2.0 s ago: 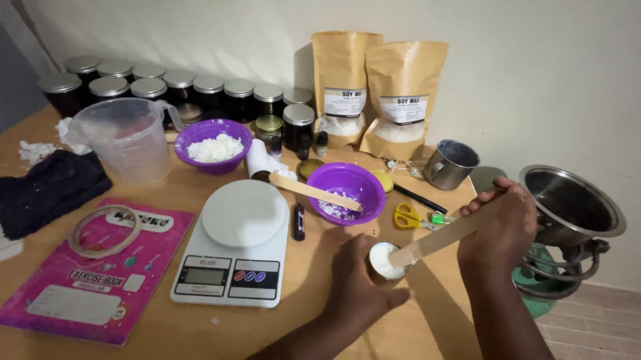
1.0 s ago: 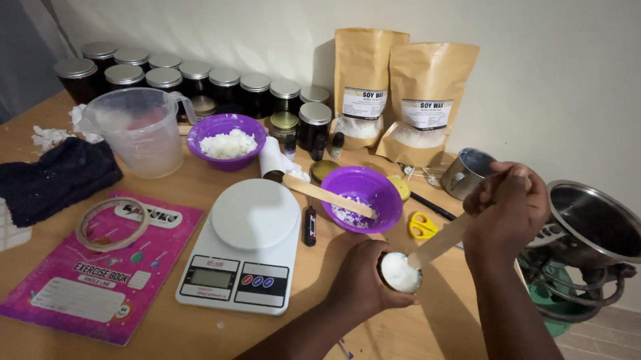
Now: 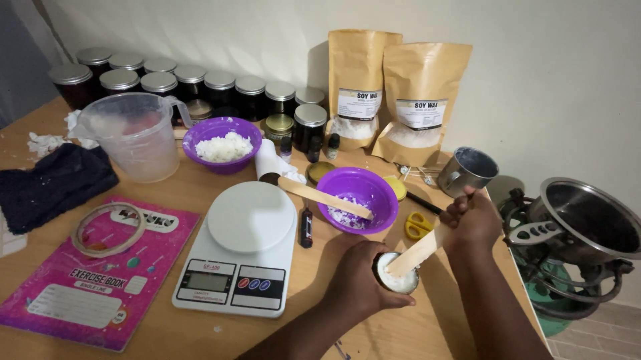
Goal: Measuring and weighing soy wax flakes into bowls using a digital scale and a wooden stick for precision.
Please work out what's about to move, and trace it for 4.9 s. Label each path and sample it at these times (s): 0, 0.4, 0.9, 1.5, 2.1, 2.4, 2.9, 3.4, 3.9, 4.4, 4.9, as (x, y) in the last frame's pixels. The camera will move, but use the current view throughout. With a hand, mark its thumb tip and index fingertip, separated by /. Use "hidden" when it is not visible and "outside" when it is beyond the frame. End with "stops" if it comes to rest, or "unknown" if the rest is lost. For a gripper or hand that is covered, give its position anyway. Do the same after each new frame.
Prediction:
wide wooden stick: (426, 246) (456, 234) (457, 242) (456, 240) (451, 246) (450, 235) (387, 196) (323, 183) (356, 202) (350, 223) (352, 230)
wide wooden stick: (324, 198) (324, 198) (324, 198) (324, 198) (324, 198) (324, 198) (324, 198) (356, 203) (389, 208) (425, 213) (430, 215)
left hand: (413, 306)/(391, 255) (407, 303)/(389, 249) (414, 312)/(406, 241) (419, 310)/(402, 237) (417, 313)/(395, 234) (419, 301)/(398, 234) (388, 194)/(395, 208) (324, 186)/(325, 185) (359, 209)/(365, 202) (353, 228)/(355, 223) (351, 226)/(367, 226)
right hand: (475, 193)/(467, 191) (528, 174)/(516, 171) (522, 168)/(510, 168) (519, 172)/(507, 170) (519, 171)/(511, 170) (533, 173)/(529, 174) (452, 206)/(445, 204) (350, 167)/(357, 156) (373, 163)/(383, 167) (438, 200)/(413, 199) (448, 200)/(418, 199)

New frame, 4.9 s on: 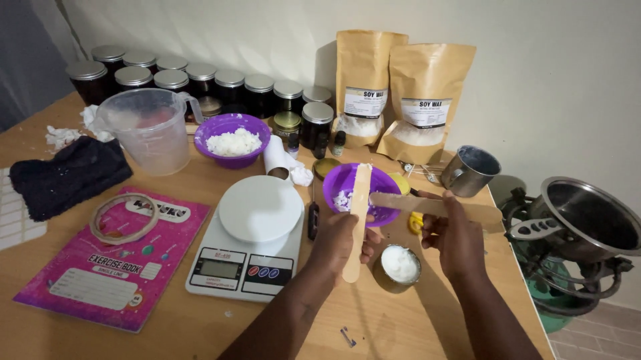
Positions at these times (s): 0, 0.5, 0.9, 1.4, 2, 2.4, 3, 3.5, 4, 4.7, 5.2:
wide wooden stick: (358, 222) (352, 224) (359, 227) (359, 231) (360, 233) (358, 235) (360, 238) (360, 235) (360, 236) (361, 236) (353, 229)
wide wooden stick: (434, 207) (432, 204) (426, 208) (431, 207) (428, 210) (429, 208) (427, 207) (425, 207) (425, 211) (426, 207) (422, 215)
left hand: (357, 218)/(372, 219) (350, 218)/(364, 220) (358, 221)/(369, 222) (359, 221)/(371, 226) (360, 225)/(370, 227) (360, 225)/(371, 229) (360, 226)/(372, 230) (361, 227)/(373, 232) (359, 227)/(373, 234) (361, 229)/(373, 234) (356, 227)/(364, 230)
right hand: (451, 192)/(422, 192) (445, 204)/(422, 199) (435, 206)/(414, 202) (442, 204)/(422, 205) (436, 206)/(418, 209) (437, 205)/(421, 206) (431, 204)/(417, 205) (432, 204)/(416, 205) (431, 204)/(416, 207) (437, 204)/(421, 205) (436, 209)/(420, 213)

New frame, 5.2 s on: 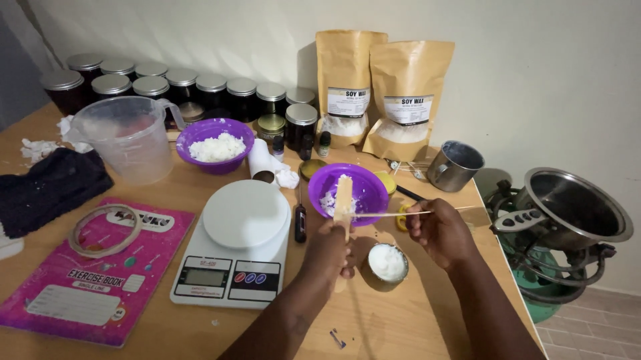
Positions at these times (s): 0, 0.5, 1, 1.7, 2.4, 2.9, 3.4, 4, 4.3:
wide wooden stick: (409, 213) (413, 212) (409, 218) (411, 213) (422, 202) (413, 208) (425, 206) stops
right hand: (423, 206)/(408, 211) (421, 205)/(409, 211) (420, 207)/(408, 215) (419, 207)/(407, 214) (426, 198)/(412, 200) (421, 202)/(407, 207) (428, 203)/(420, 205) (424, 203)/(414, 206) (430, 200)/(415, 202)

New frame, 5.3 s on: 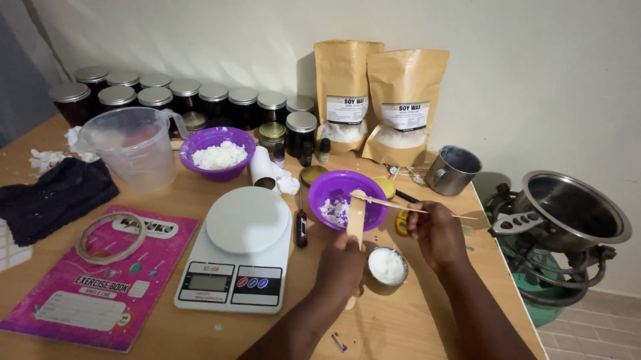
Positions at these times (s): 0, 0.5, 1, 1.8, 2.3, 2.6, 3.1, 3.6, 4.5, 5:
wide wooden stick: (354, 246) (353, 246) (344, 242) (344, 241) (344, 240) (350, 242) (352, 242) (354, 245) (341, 236) (354, 247)
wide wooden stick: (416, 210) (404, 213) (402, 223) (404, 221) (406, 218) (417, 213) (408, 218) (426, 208) (402, 224) (403, 214)
left hand: (352, 239)/(365, 249) (353, 242)/(365, 249) (342, 236)/(357, 234) (342, 234)/(357, 237) (342, 231)/(358, 242) (348, 237)/(359, 247) (352, 239)/(362, 248) (354, 238)/(370, 248) (357, 235)/(361, 241) (370, 247)/(371, 253)
right hand: (422, 206)/(409, 208) (415, 209)/(401, 216) (413, 219)/(403, 227) (419, 213)/(406, 221) (420, 211)/(407, 216) (422, 210)/(409, 212) (418, 213)/(409, 222) (428, 204)/(421, 204) (414, 215)/(402, 223) (412, 211)/(396, 214)

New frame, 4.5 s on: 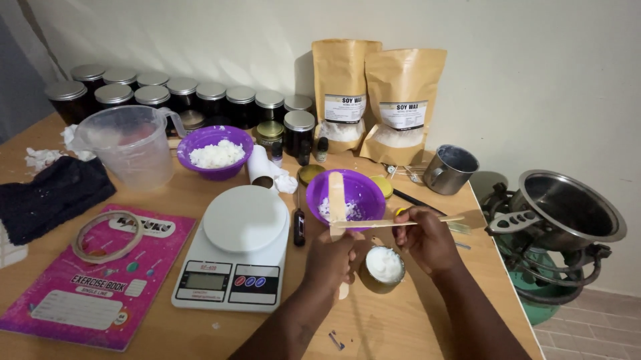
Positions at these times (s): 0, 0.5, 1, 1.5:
wide wooden stick: (339, 234) (351, 245) (343, 240) (340, 240)
left hand: (355, 234)/(359, 239) (368, 246)/(369, 251) (359, 239)/(360, 245) (354, 237)/(357, 244)

